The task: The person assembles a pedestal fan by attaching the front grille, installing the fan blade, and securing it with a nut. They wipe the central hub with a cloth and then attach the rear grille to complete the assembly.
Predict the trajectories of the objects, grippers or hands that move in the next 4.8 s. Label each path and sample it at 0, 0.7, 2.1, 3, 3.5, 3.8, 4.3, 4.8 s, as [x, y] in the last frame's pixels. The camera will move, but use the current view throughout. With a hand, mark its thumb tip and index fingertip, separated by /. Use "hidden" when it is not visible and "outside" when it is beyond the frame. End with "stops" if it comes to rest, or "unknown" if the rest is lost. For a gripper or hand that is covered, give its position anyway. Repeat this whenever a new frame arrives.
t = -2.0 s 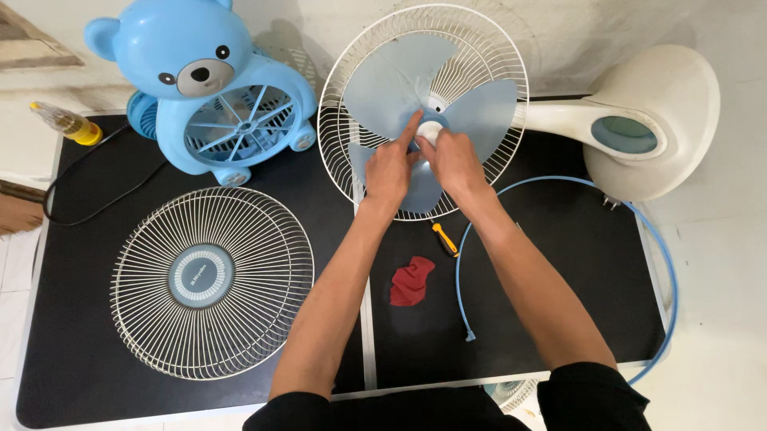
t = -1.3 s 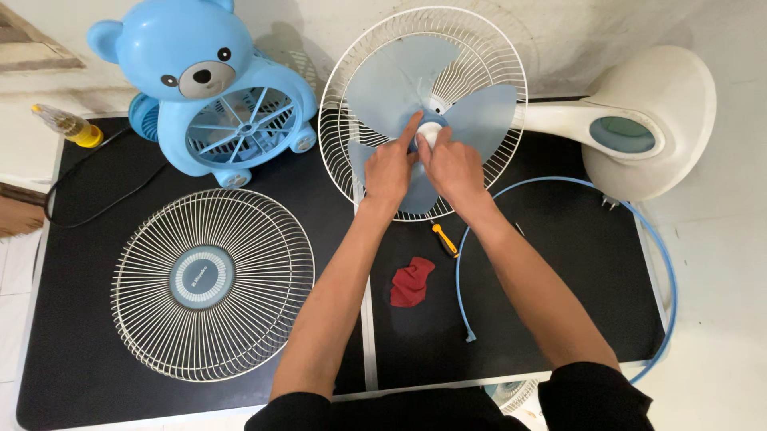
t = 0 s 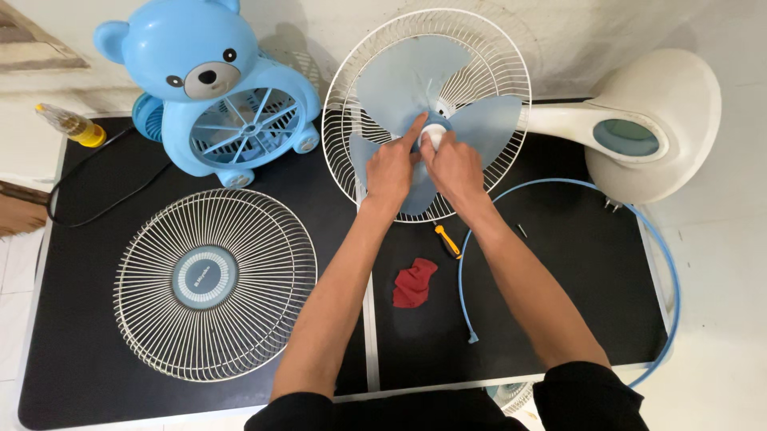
left hand: [418, 156]/[424, 112] [418, 157]/[424, 114] [379, 160]/[363, 130] [368, 172]/[352, 141] [376, 166]/[343, 136] [381, 175]/[358, 145] [393, 185]/[379, 157] [396, 200]/[388, 165]
right hand: [423, 137]/[445, 147] [425, 136]/[444, 149] [473, 157]/[472, 155] [462, 147]/[438, 114] [443, 207]/[451, 209] [442, 189]/[446, 185] [428, 194]/[431, 153] [432, 193]/[434, 149]

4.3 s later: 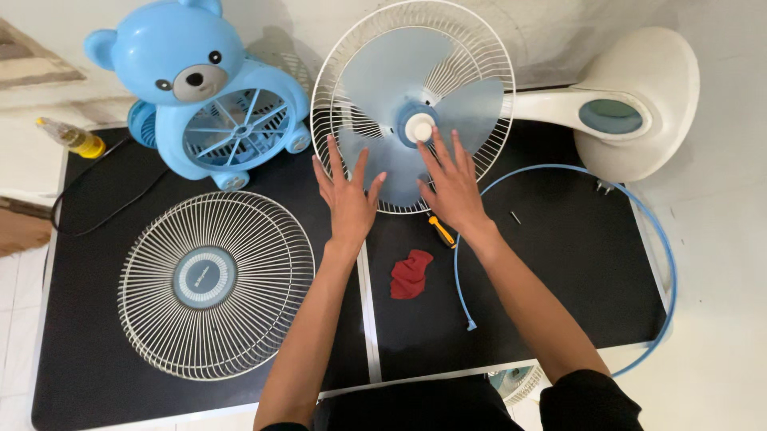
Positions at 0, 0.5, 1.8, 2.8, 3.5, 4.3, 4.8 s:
left hand: [383, 178]/[367, 151] [387, 193]/[377, 158] [375, 252]/[373, 232] [383, 266]/[386, 255] [169, 304]/[173, 292] [112, 289]/[96, 293] [129, 289]/[111, 294]
right hand: [419, 185]/[419, 144] [422, 184]/[422, 140] [483, 237]/[484, 227] [440, 248]/[440, 237] [328, 248]/[329, 229] [274, 258]/[291, 228] [273, 265]/[297, 228]

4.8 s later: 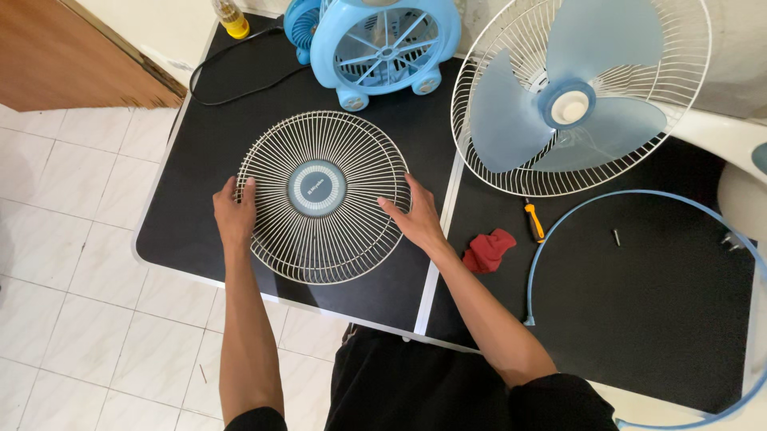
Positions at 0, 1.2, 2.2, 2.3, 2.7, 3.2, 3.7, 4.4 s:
white wire front grille with blue center badge: [319, 194] [363, 202] [535, 175] [540, 176] [557, 173] [588, 127] [596, 95] [597, 95]
left hand: [251, 179]/[232, 178] [292, 185]/[273, 176] [440, 171]/[417, 131] [446, 170]/[422, 135] [469, 173]/[440, 124] [498, 134]/[464, 89] [517, 113]/[476, 70] [525, 111]/[478, 70]
right hand: [380, 202]/[407, 175] [432, 225]/[473, 181] [615, 214]/[685, 193] [623, 215]/[689, 195] [633, 220]/[688, 196] [671, 176]/[727, 151] [676, 135]/[729, 112] [676, 131]/[719, 114]

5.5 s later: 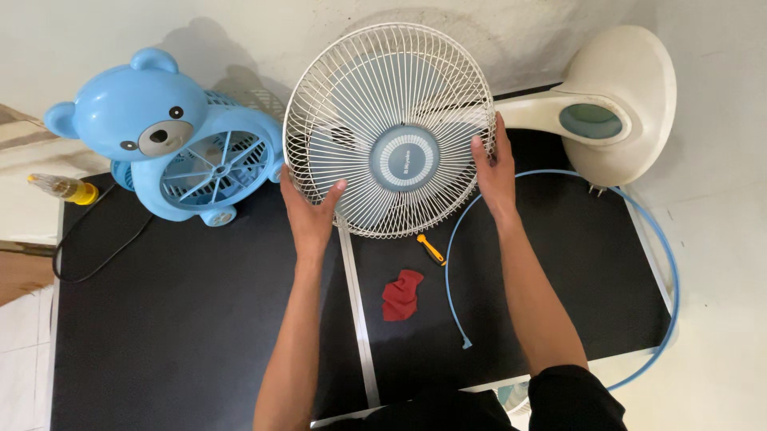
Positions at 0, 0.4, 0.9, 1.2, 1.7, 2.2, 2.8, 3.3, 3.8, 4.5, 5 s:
right hand: [473, 139]/[497, 113] [472, 138]/[495, 113] [470, 140]/[492, 115] [469, 141]/[488, 117] [469, 148]/[493, 123] [470, 149]/[490, 125] [471, 151]/[490, 125] [476, 148]/[493, 123] [476, 150]/[490, 126] stops

